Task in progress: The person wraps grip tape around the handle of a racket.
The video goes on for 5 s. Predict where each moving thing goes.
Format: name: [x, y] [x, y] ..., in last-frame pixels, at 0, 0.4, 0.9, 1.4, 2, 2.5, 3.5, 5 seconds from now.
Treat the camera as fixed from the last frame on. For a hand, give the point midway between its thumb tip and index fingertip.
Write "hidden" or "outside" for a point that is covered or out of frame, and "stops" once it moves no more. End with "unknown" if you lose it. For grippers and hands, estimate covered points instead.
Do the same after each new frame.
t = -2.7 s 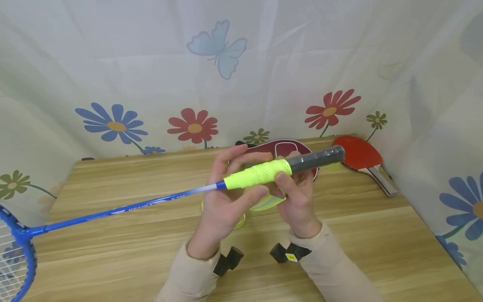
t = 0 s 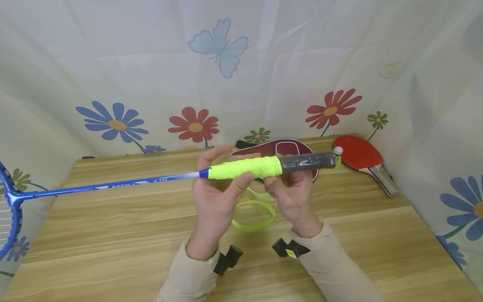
blue badminton racket: [161, 179] [158, 180] [162, 172] [156, 177] [157, 176] [162, 163] [165, 165] [152, 181]
left hand: [238, 161] [239, 160] [244, 163] [237, 161] [235, 160] [236, 157] [237, 161] [228, 160]

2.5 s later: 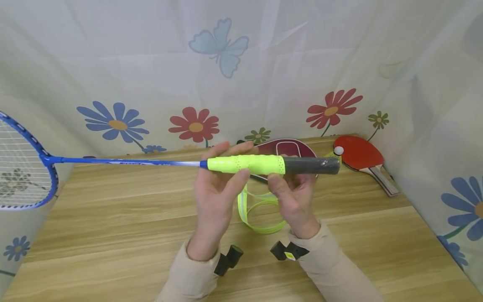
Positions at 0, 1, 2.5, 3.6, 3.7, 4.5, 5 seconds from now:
blue badminton racket: [162, 163] [164, 165] [152, 181] [163, 184] [162, 186] [145, 182] [146, 167]
neon yellow grip tape: [254, 164] [258, 168] [254, 170] [264, 169] [265, 171] [252, 163] [252, 167]
left hand: [236, 157] [237, 161] [227, 160] [244, 162] [248, 166] [236, 162] [234, 162]
right hand: [267, 168] [268, 169] [263, 171] [278, 167] [279, 169] [265, 168] [265, 163]

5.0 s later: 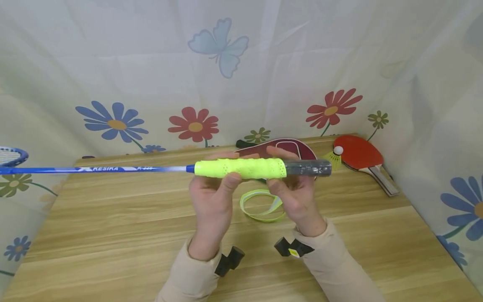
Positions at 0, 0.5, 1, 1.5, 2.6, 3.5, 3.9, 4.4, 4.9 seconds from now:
blue badminton racket: [145, 169] [151, 164] [140, 176] [140, 184] [146, 193] [142, 196] [136, 183] [137, 171] [137, 174]

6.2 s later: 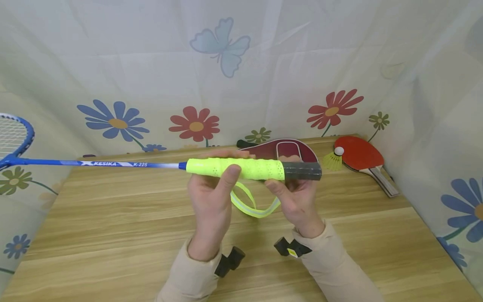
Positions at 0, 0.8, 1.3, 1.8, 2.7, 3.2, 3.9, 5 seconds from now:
blue badminton racket: [140, 164] [135, 168] [130, 170] [138, 166] [131, 169] [135, 183] [139, 173] [129, 175]
left hand: [233, 158] [231, 162] [229, 165] [231, 158] [228, 161] [230, 172] [234, 160] [229, 168]
right hand: [267, 172] [267, 167] [267, 170] [270, 169] [260, 162] [266, 167] [269, 169] [265, 172]

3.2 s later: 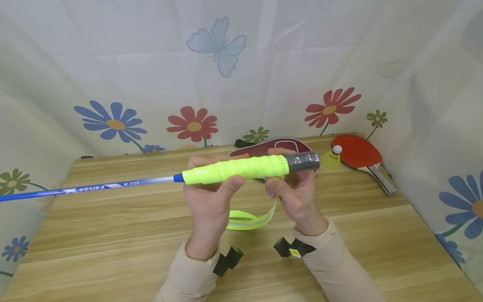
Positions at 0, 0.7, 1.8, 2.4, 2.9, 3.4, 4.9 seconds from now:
blue badminton racket: [131, 183] [134, 174] [125, 176] [124, 174] [129, 174] [124, 175] [132, 167]
left hand: [226, 171] [230, 160] [226, 167] [220, 162] [223, 158] [221, 163] [227, 158]

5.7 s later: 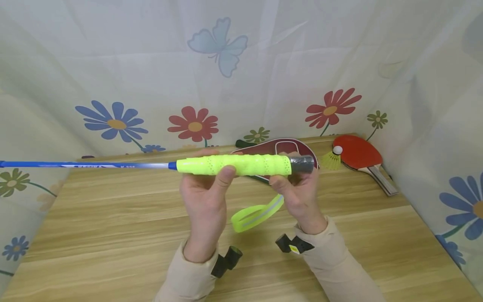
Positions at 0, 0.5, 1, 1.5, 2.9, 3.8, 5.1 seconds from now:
blue badminton racket: [127, 165] [128, 162] [127, 166] [121, 177] [126, 172] [120, 168] [132, 163]

